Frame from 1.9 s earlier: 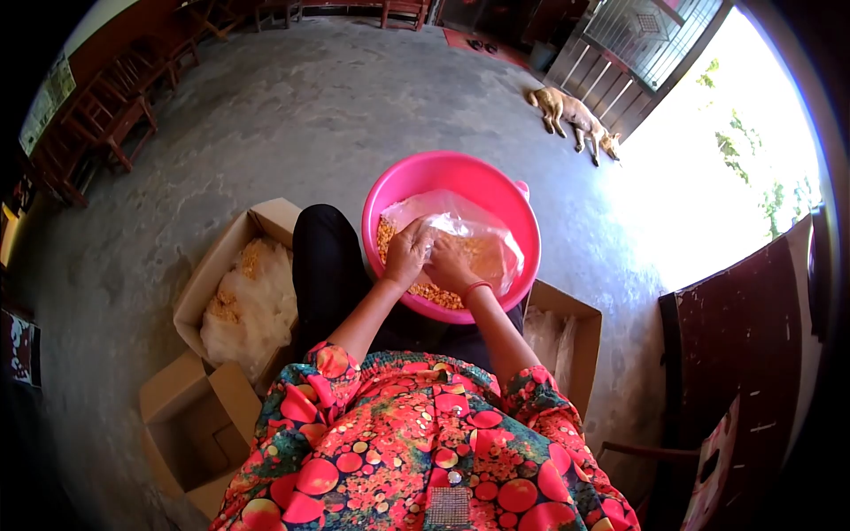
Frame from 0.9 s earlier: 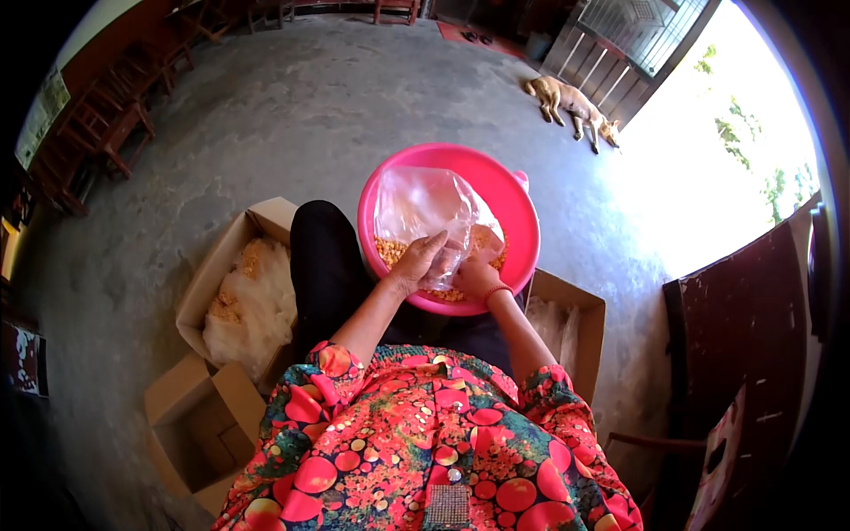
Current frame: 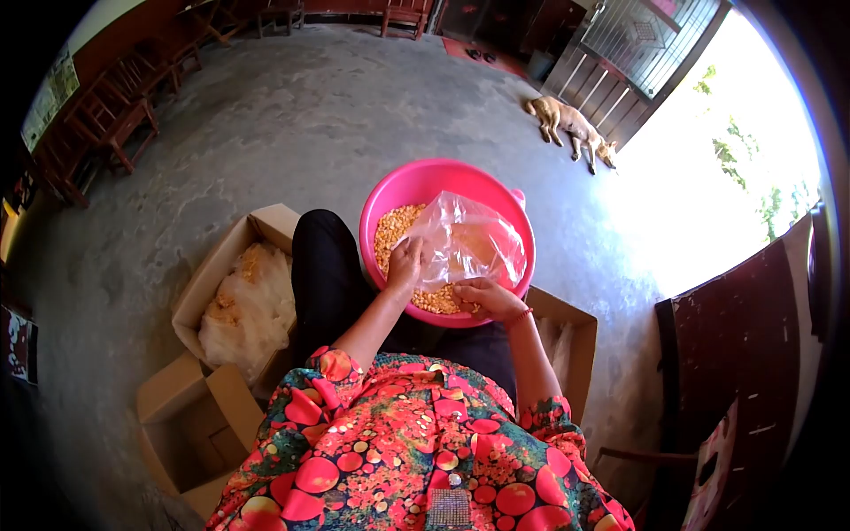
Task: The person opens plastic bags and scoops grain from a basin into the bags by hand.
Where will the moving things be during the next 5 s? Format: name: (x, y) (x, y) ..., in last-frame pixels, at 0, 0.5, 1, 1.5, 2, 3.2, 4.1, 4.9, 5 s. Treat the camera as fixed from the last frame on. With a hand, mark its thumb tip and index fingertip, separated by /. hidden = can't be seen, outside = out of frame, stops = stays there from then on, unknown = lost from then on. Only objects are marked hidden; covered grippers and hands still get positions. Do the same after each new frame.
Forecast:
clear plastic bag: (465, 242) (448, 247) (470, 238) (474, 249) stops
left hand: (421, 238)/(428, 243) (432, 240)/(437, 245) (434, 251)/(438, 252) (447, 263)/(450, 267) (445, 265)/(450, 268) (444, 263)/(448, 267) (446, 273)/(449, 270) (444, 271)/(447, 271) (438, 265)/(443, 267)
right hand: (459, 288)/(461, 302) (461, 245)/(458, 244) (485, 243)/(478, 254) (419, 299)/(417, 286) (426, 297)/(423, 289) (458, 264)/(455, 262) (433, 289)/(431, 277) (431, 301)/(428, 291) (430, 296)/(432, 297)

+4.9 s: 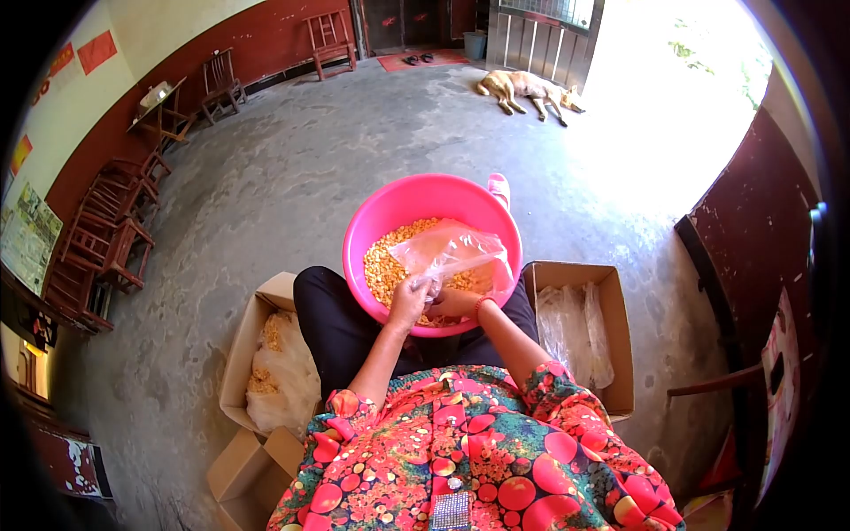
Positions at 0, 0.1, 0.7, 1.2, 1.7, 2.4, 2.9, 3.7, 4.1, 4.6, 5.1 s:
left hand: (432, 284)/(436, 283) (425, 281)/(431, 280) (423, 279)/(429, 279) (417, 271)/(426, 280) (417, 272)/(426, 278) (439, 287)/(438, 283) (437, 286)/(438, 283) (432, 280)/(434, 278) (432, 281)/(432, 278) (424, 277)/(430, 276) (419, 276)/(426, 274)
right hand: (431, 315)/(426, 307) (426, 311)/(431, 311) (459, 260)/(452, 262) (440, 277)/(442, 289) (436, 305)/(428, 292) (434, 319)/(431, 314) (431, 319)/(427, 313) (428, 310)/(428, 309) (428, 314)/(428, 313) (430, 297)/(435, 306) (446, 274)/(442, 280)

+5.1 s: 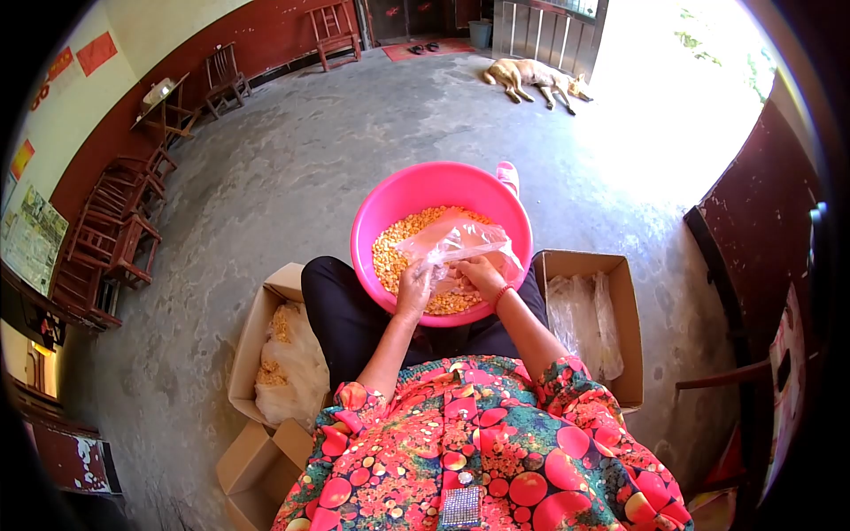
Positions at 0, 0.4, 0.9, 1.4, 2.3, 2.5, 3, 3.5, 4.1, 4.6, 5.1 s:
right hand: (456, 263)/(451, 269) (453, 262)/(447, 260) (451, 266)/(446, 268) (445, 299)/(443, 296) (435, 311)/(435, 304) (434, 307)/(428, 301) (437, 300)/(436, 297) (437, 294)/(444, 300) (458, 252)/(457, 266) (450, 261)/(446, 258) (438, 302)/(436, 303)

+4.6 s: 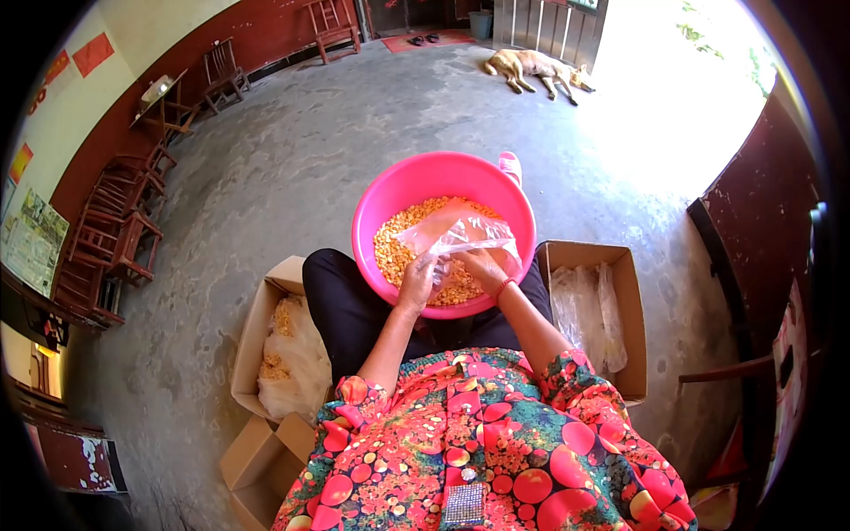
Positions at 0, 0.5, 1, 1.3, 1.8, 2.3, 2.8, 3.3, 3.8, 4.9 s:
right hand: (453, 252)/(448, 249) (441, 294)/(439, 295) (443, 301)/(446, 296) (439, 299)/(442, 295) (443, 302)/(444, 300) (438, 286)/(441, 291) (440, 285)/(441, 287) (443, 281)/(441, 287) (456, 258)/(455, 268) (449, 291)/(444, 282)

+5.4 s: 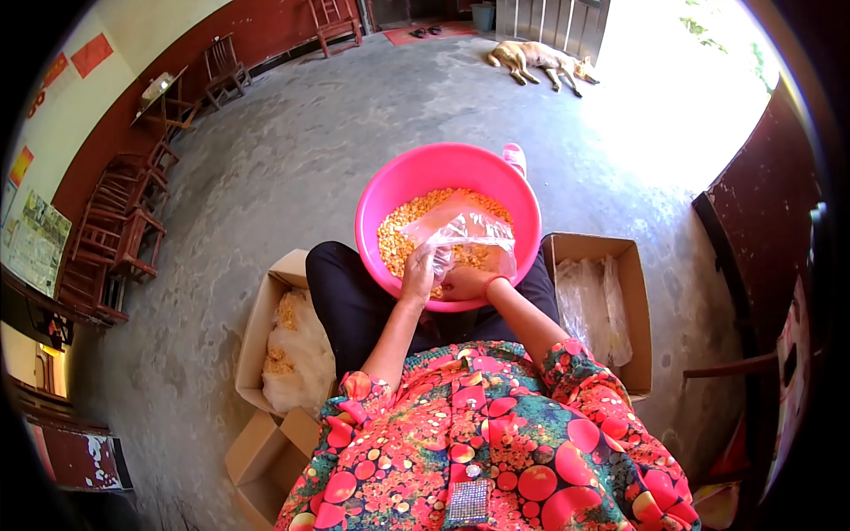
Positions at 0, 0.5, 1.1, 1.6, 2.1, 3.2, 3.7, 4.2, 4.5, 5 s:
clear plastic bag: (461, 232) (461, 233) (459, 233) (459, 233) (458, 233) (453, 237) (441, 217) (425, 218) (421, 199) (429, 204)
left hand: (432, 246)/(444, 249) (432, 246)/(444, 248) (429, 246)/(443, 247) (429, 246)/(442, 245) (431, 245)/(443, 245) (443, 249)/(450, 250) (432, 237)/(441, 242) (370, 194)/(383, 195) (356, 168)/(364, 171) (399, 222)/(399, 222)
right hand: (442, 295)/(447, 291) (443, 287)/(450, 291) (449, 266)/(449, 274) (458, 250)/(453, 261) (456, 246)/(451, 258) (463, 235)/(453, 216) (428, 182)/(413, 173) (451, 257)/(446, 247) (461, 186)/(455, 186) (463, 170)/(458, 172)

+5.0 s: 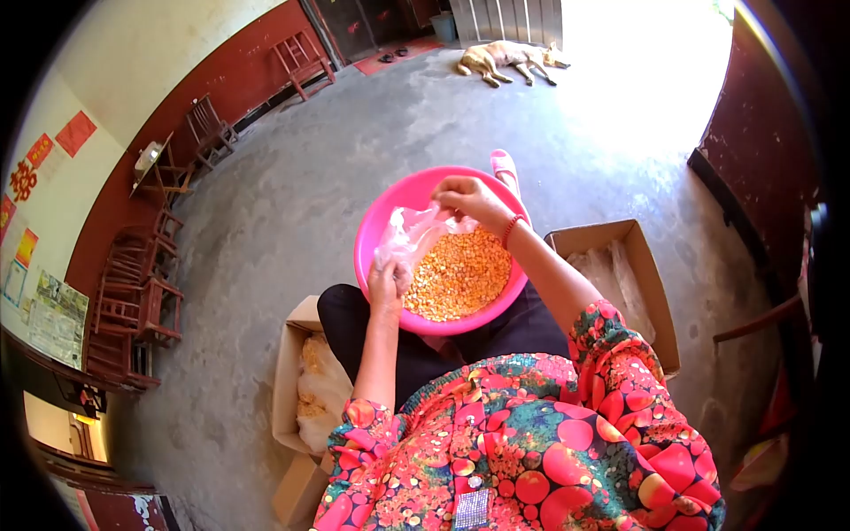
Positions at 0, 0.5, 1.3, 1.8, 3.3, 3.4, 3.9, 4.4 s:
clear plastic bag: (417, 236) (426, 244) (430, 240) (438, 234) (435, 258) (434, 256) (444, 264) (445, 259)
left hand: (393, 258)/(394, 258) (416, 279)/(415, 269) (391, 254)/(419, 257) (402, 255)/(420, 249) (403, 268)/(413, 269) (401, 270)/(408, 267) (413, 284)/(407, 268) (410, 269)/(420, 275)
right hand: (440, 197)/(437, 200) (458, 226)/(447, 192) (435, 232)/(442, 245) (474, 238)/(478, 224) (428, 245)/(425, 248) (418, 254)/(417, 245) (460, 271)/(456, 266) (473, 296)/(479, 303)

